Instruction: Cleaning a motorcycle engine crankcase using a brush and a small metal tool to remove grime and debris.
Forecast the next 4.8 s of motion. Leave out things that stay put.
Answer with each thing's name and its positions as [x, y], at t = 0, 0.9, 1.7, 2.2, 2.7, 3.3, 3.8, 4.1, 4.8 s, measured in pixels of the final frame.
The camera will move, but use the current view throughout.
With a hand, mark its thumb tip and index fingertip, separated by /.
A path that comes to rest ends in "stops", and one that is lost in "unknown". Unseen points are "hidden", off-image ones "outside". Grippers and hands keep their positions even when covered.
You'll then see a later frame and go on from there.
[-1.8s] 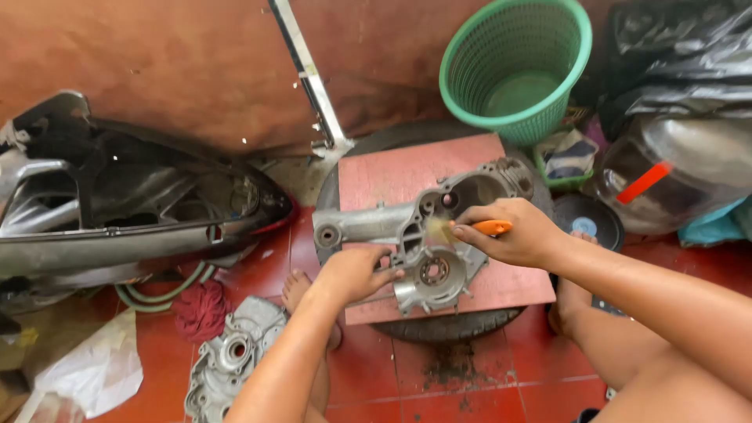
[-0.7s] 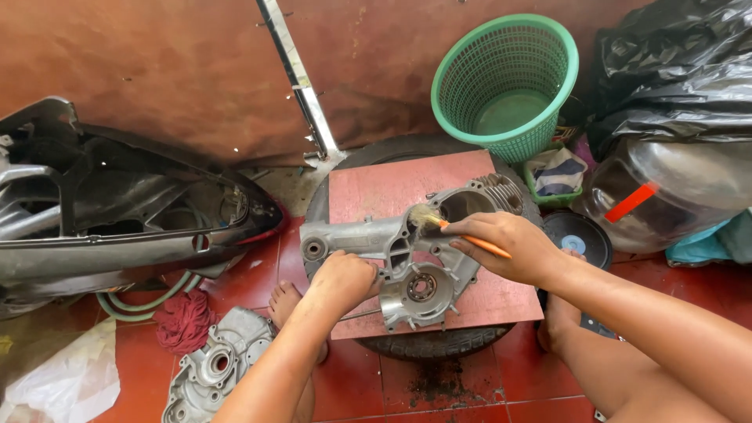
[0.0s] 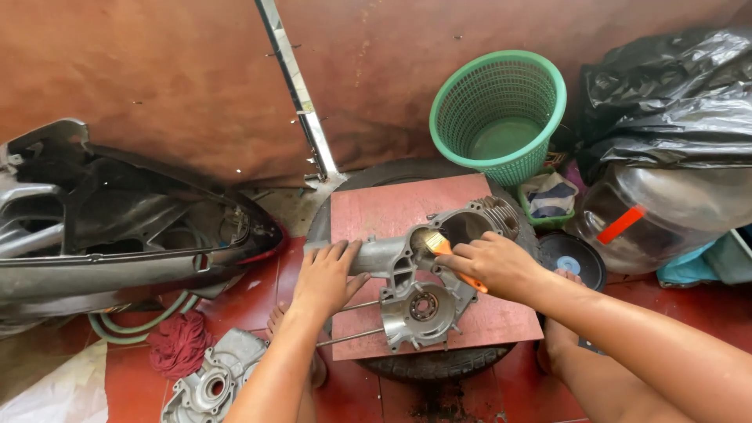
orange-handled paintbrush: [452, 258] [502, 252] [481, 252] [472, 273] [457, 277] [467, 263] [473, 253] [459, 277] [471, 255]
left hand: [366, 276]/[358, 241] [349, 277]/[344, 251] [368, 280]/[352, 244] [371, 286]/[363, 243] [372, 286]/[370, 244] [380, 301]/[371, 248] stops
right hand: [455, 264]/[445, 259] [496, 263]/[491, 248] [478, 254]/[467, 233] [473, 281]/[479, 276] [452, 282]/[460, 277] [461, 259]/[467, 251] [467, 253]/[463, 235] [460, 276]/[459, 265] [468, 259]/[467, 260]

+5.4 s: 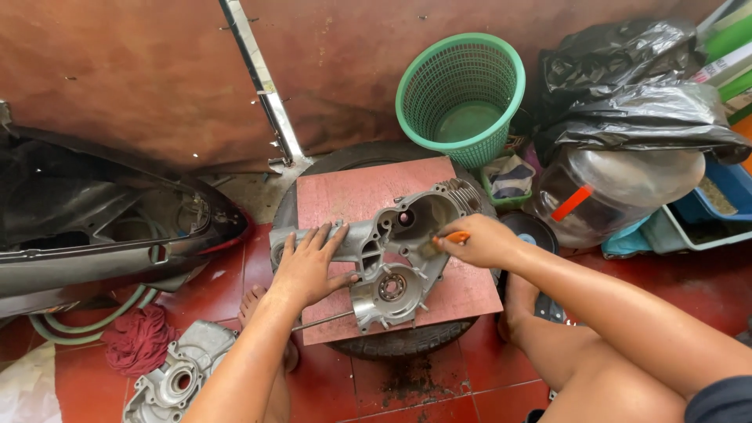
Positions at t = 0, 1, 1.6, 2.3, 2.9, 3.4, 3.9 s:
orange-handled paintbrush: [444, 241] [443, 263] [425, 244] [432, 241] [440, 237] [423, 239] [419, 226]
right hand: [442, 245]/[439, 241] [438, 272]/[428, 271] [422, 251]/[413, 244] [424, 248]/[420, 245] [433, 239]/[436, 239] [422, 250]/[416, 243] [433, 245]/[426, 237]

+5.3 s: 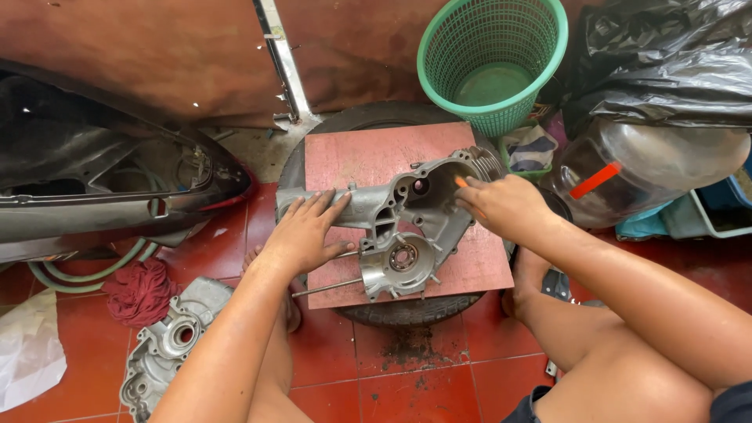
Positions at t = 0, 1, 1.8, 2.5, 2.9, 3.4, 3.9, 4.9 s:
orange-handled paintbrush: [462, 183] [461, 212] [466, 203] [470, 225] [464, 227] [458, 210] [452, 216] [426, 241]
left hand: [351, 246]/[347, 194] [347, 245]/[347, 192] [349, 246]/[347, 194] [351, 244]/[349, 193] [351, 242]/[350, 191] [350, 242]/[351, 190] [351, 243]/[350, 191] [366, 246]/[361, 196]
right hand: [464, 204]/[463, 195] [453, 212]/[455, 215] [458, 201]/[453, 196] [461, 232]/[456, 237] [456, 232]/[452, 229] [459, 219]/[449, 214] [454, 213]/[442, 214] [424, 253]/[413, 241]

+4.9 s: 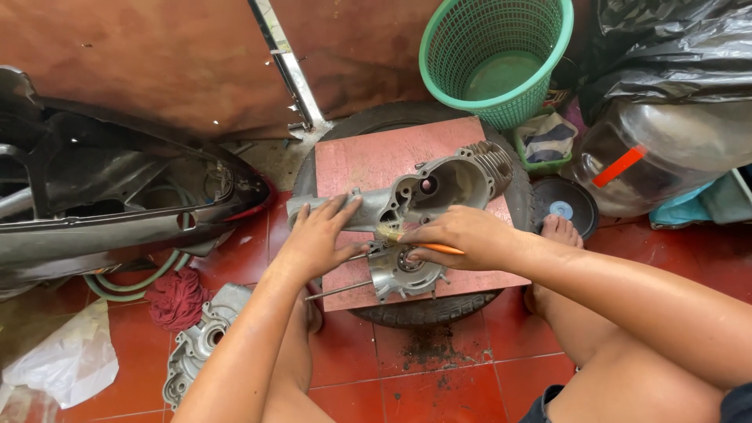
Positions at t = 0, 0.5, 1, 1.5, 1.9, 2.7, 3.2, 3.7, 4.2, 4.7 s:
orange-handled paintbrush: [418, 242] [428, 246] [423, 245] [417, 247] [410, 242] [410, 241] [403, 230] [418, 198] [411, 224] [466, 191]
left hand: [365, 249]/[359, 200] [385, 244]/[384, 230] [387, 259]/[388, 237] [381, 257]/[381, 240] [372, 246]/[367, 234] [363, 243]/[359, 231] [359, 245]/[355, 231] [352, 238]/[343, 227] [336, 231]/[326, 200] [323, 231]/[319, 196]
right hand: [416, 254]/[406, 243] [433, 250]/[412, 246] [420, 260]/[412, 243] [423, 256]/[409, 247] [405, 248]/[399, 234] [396, 248]/[394, 235] [394, 240]/[394, 232] [409, 207]/[402, 197] [406, 236]/[398, 229] [462, 195]/[460, 189]

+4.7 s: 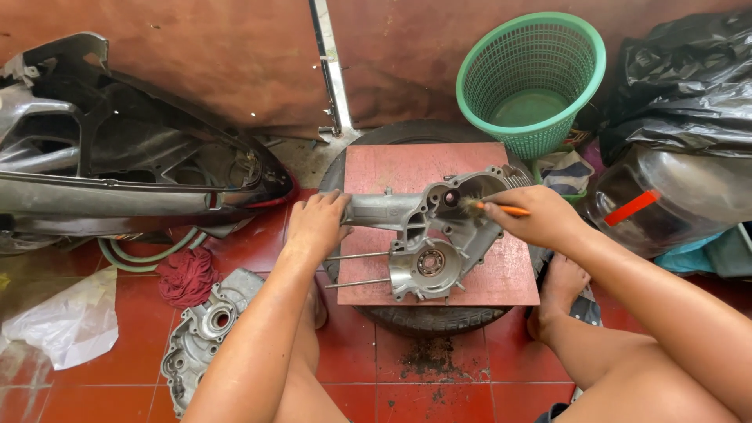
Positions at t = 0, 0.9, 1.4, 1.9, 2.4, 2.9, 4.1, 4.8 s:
orange-handled paintbrush: [493, 208] [497, 225] [485, 231] [468, 250] [461, 254] stops
small metal wrench: hidden hidden hidden hidden hidden hidden [731, 392] [662, 400]
silver crankcase half with long studs: [429, 230] [427, 231] [422, 235] [421, 236] [424, 238] [425, 237] [444, 242] [444, 242]
left hand: [348, 231]/[349, 197] [353, 223]/[340, 199] [375, 196]/[376, 194] [373, 199]/[374, 199] [383, 211]/[376, 199] [384, 213]/[375, 200] outside outside
right hand: [490, 211]/[487, 206] [490, 236]/[485, 225] [479, 243]/[475, 228] [474, 267]/[464, 247] [478, 257]/[472, 255] [482, 263]/[475, 258] [510, 422]/[511, 414] [507, 365]/[511, 361]

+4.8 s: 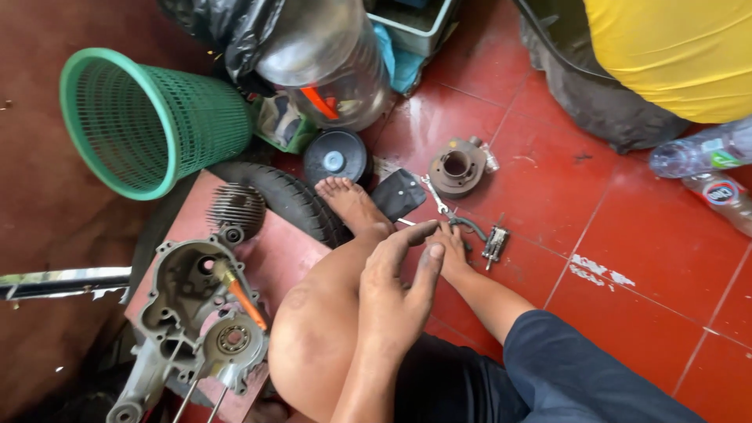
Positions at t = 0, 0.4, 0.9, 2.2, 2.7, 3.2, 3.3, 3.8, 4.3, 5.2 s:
small metal wrench: [410, 223] [369, 194] [294, 142] outside outside outside outside outside outside outside
silver crankcase half with long studs: [186, 336] [186, 336] [186, 336] [237, 293] [237, 298] [233, 297] [233, 299] [224, 302] stops
left hand: [437, 252]/[432, 226] [417, 305]/[405, 283] outside/[50, 399] [158, 347]/[163, 338] [159, 348]/[164, 341] [153, 351]/[166, 339] [153, 352]/[166, 340] [149, 364]/[161, 340] stops
right hand: [427, 240]/[429, 231] [509, 274]/[512, 273] [355, 113]/[350, 120] [97, 357]/[105, 351] [112, 344]/[121, 333] [90, 360]/[120, 350] [89, 361]/[123, 350] [126, 346]/[162, 333] [151, 352]/[182, 332] [145, 356]/[186, 340]

